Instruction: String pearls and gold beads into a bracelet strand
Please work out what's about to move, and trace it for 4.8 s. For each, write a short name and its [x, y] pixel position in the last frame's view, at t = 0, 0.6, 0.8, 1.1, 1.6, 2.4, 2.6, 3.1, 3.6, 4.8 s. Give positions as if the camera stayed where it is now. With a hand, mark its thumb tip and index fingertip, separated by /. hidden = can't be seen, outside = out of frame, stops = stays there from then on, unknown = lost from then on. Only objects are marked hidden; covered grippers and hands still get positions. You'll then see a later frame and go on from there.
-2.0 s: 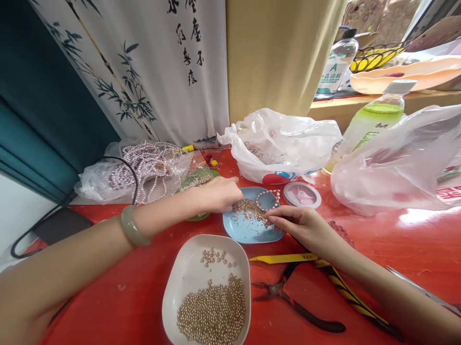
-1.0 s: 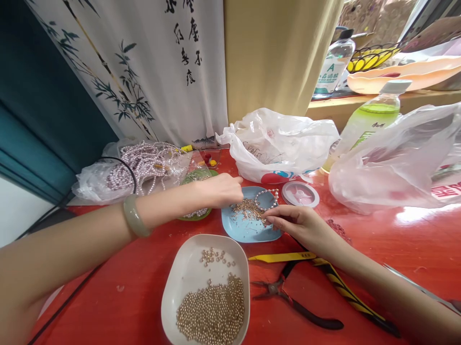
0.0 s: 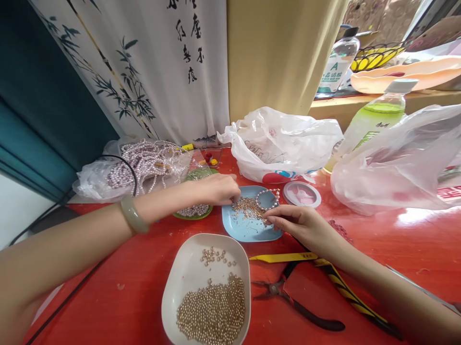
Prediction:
left hand: [230, 201]/[232, 205] [216, 223]/[218, 226] [206, 244]/[206, 251] [204, 238]/[207, 246] [232, 206]/[236, 208] [234, 203]/[237, 204] [230, 222]/[230, 220] [228, 207]/[233, 210] [230, 206]/[230, 208] [227, 204]/[226, 209]

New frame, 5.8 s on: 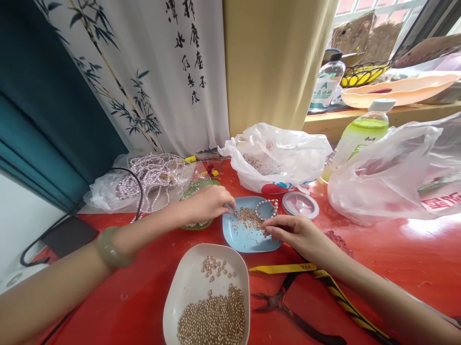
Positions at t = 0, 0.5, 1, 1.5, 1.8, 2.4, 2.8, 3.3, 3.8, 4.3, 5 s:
left hand: [229, 212]/[235, 214] [232, 209]/[235, 213] [230, 204]/[229, 210] [221, 236]/[221, 242] [213, 263]/[212, 265] [231, 212]/[233, 219] [231, 207]/[237, 214] [230, 215]/[234, 220] [230, 220]/[228, 222] [216, 258]/[223, 260] [241, 215]/[249, 219]
right hand: [266, 228]/[260, 231] [266, 228]/[260, 231] [266, 228]/[259, 231] [266, 228]/[260, 232] [265, 228]/[259, 231] [265, 228]/[259, 231] [266, 229]/[259, 232] [265, 228]/[259, 231] [266, 229]/[260, 232] [265, 229]/[260, 232] [274, 216]/[265, 214]

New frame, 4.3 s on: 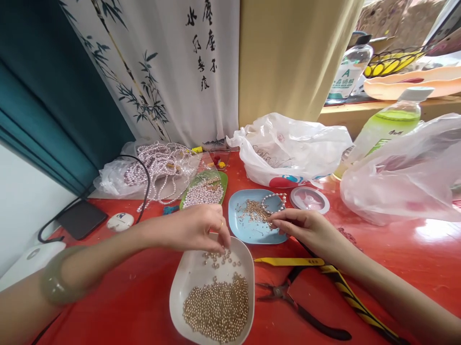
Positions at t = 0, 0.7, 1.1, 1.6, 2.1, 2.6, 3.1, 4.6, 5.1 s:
left hand: [223, 247]/[230, 250] [248, 207]/[257, 212] [254, 217]/[258, 220] [248, 210]/[253, 214] [247, 217]/[251, 219] [245, 216]/[245, 217] [216, 258]/[223, 258] [267, 218]/[266, 221] [249, 212]/[256, 214]
right hand: [274, 223]/[267, 225] [284, 210]/[274, 208] [283, 213]/[272, 211] [282, 214]/[271, 213] [280, 215]/[270, 215] [279, 216]/[271, 215] [279, 214]/[270, 214] [284, 214]/[272, 212] [288, 209]/[278, 208]

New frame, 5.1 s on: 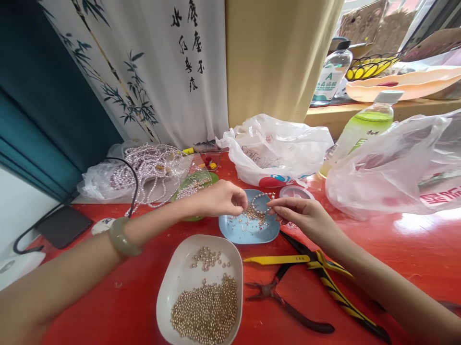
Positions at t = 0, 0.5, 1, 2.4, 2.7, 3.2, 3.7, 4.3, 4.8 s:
left hand: [238, 212]/[244, 214] [199, 261]/[206, 256] [231, 200]/[240, 202] [230, 203]/[233, 202] [192, 244]/[204, 248] [195, 227]/[202, 238] [226, 197]/[231, 200] [234, 200]/[232, 202] unknown
right hand: [274, 208]/[266, 207] [272, 210]/[263, 209] [268, 214]/[260, 215] stops

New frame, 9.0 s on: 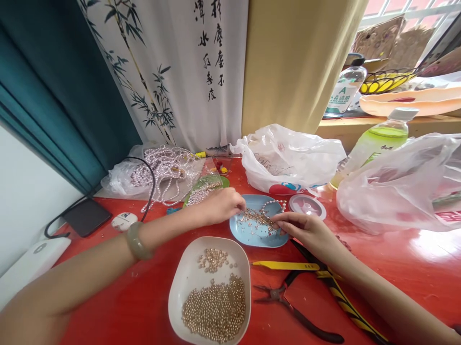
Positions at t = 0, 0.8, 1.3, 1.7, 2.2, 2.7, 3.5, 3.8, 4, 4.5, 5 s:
left hand: [240, 211]/[244, 216] [245, 205]/[249, 208] [247, 207]/[247, 213] [246, 207]/[246, 212] [248, 213]/[246, 216] [248, 207]/[253, 210] [222, 260]/[226, 264] [226, 272]/[223, 277] [225, 270]/[220, 274] [248, 222]/[257, 223] [247, 213]/[252, 218]

